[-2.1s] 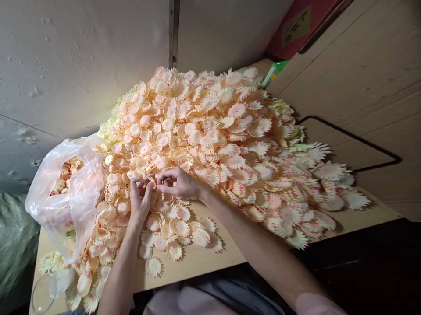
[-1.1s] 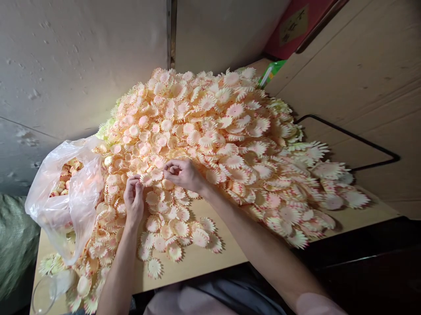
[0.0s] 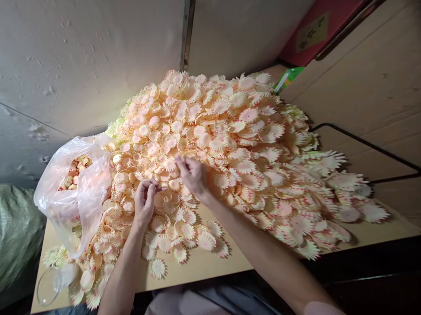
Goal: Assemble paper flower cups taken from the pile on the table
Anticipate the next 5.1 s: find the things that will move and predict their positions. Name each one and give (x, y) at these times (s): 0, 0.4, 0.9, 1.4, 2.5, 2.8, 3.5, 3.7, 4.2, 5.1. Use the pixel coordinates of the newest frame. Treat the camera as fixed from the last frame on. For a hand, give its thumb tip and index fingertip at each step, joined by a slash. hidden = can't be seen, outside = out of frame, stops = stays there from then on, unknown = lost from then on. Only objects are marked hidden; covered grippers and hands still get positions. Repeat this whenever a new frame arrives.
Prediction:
small stack of pink paper flower cups: (156, 186) (161, 184) (161, 187) (157, 186) (157, 185) (157, 183) (157, 182) (158, 183) (165, 178) (157, 183)
left hand: (153, 186)/(156, 189) (163, 189)/(155, 182) (163, 188)/(160, 188) (159, 185)/(157, 185) (159, 186)/(153, 185) (156, 185)/(158, 183) (159, 184)/(164, 188) (162, 186)/(166, 189) (161, 189)/(165, 179) (159, 184)/(159, 187)
right hand: (175, 160)/(181, 175) (160, 184)/(171, 192) (176, 164)/(177, 176) (173, 167)/(169, 167) (162, 188)/(163, 186) (164, 189)/(161, 187) (162, 186)/(158, 185) (163, 187)/(159, 186) (165, 183)/(165, 182) (168, 176)/(170, 178)

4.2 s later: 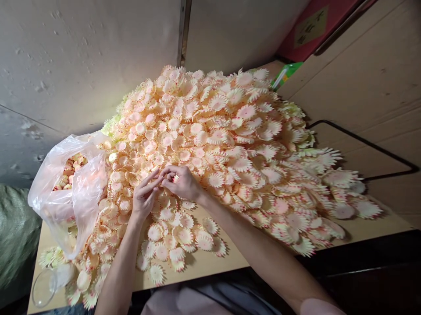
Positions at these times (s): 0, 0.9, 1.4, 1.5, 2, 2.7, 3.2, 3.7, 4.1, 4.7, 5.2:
small stack of pink paper flower cups: (162, 177) (154, 182) (152, 182) (151, 181) (160, 189) (146, 183) (152, 186) (156, 164) (152, 168) (157, 161) (154, 160)
left hand: (158, 187)/(162, 177) (155, 183)/(155, 185) (152, 183)/(149, 182) (155, 184)/(148, 182) (167, 196)/(162, 193) (143, 185)/(143, 184) (152, 186)/(148, 182) (153, 163)/(152, 177) (153, 163)/(150, 180) (158, 165)/(147, 179) (157, 163)/(155, 177)
right hand: (162, 181)/(161, 181) (164, 175)/(166, 176) (182, 151)/(182, 153) (178, 154)/(176, 156) (159, 178)/(154, 175) (151, 294)/(156, 284) (171, 183)/(165, 186) (161, 156)/(159, 167) (154, 174)/(153, 167) (159, 157)/(159, 161) (157, 160)/(160, 158)

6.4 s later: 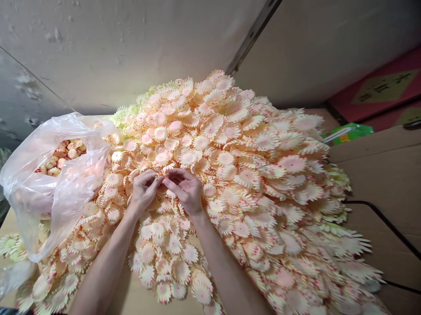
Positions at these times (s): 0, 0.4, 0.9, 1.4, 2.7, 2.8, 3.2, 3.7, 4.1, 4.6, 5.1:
left hand: (164, 176)/(161, 185) (164, 176)/(160, 181) (160, 174)/(158, 174) (162, 176)/(159, 171) (165, 179)/(160, 182) (164, 177)/(160, 182) (161, 177)/(158, 172) (162, 176)/(161, 173) (162, 176)/(162, 176) (160, 173)/(161, 173) (170, 190)/(168, 175)
right hand: (165, 181)/(168, 173) (167, 180)/(166, 175) (163, 182)/(162, 173) (165, 178)/(165, 172) (166, 177)/(172, 177) (167, 177)/(173, 176) (173, 175)/(179, 174) (163, 181)/(169, 172) (161, 182)/(168, 174) (166, 176)/(169, 178) (169, 175)/(177, 174)

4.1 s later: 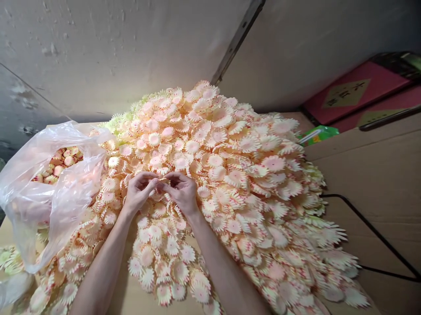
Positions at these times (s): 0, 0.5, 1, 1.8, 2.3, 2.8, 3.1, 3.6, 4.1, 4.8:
left hand: (158, 180)/(158, 180) (156, 178)/(157, 178) (166, 193)/(164, 179) (164, 191)/(160, 177) (160, 187)/(154, 178) (160, 184)/(154, 178) (158, 182)/(152, 178) (157, 183)/(151, 181) (161, 184)/(155, 185) (154, 180)/(151, 180)
right hand: (158, 187)/(163, 178) (162, 181)/(165, 183) (165, 179)/(172, 178) (164, 178)/(167, 177) (161, 183)/(166, 173) (164, 179)/(167, 179) (162, 181)/(166, 176) (165, 179)/(169, 178) (175, 174)/(182, 180) (167, 179)/(172, 174)

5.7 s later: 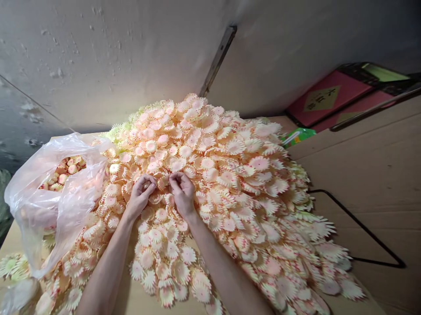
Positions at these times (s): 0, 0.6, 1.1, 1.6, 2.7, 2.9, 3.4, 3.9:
left hand: (157, 184)/(155, 186) (164, 188)/(154, 188) (156, 186)/(152, 184) (158, 186)/(150, 181) (151, 181)/(151, 189) (151, 181)/(149, 192) (160, 186)/(156, 185) (156, 184)/(156, 188)
right hand: (170, 178)/(171, 179) (166, 179)/(167, 178) (169, 175)/(171, 176) (171, 178)/(168, 185) (160, 187)/(159, 185) (156, 190)/(157, 185) (163, 184)/(160, 184) (164, 182)/(160, 183)

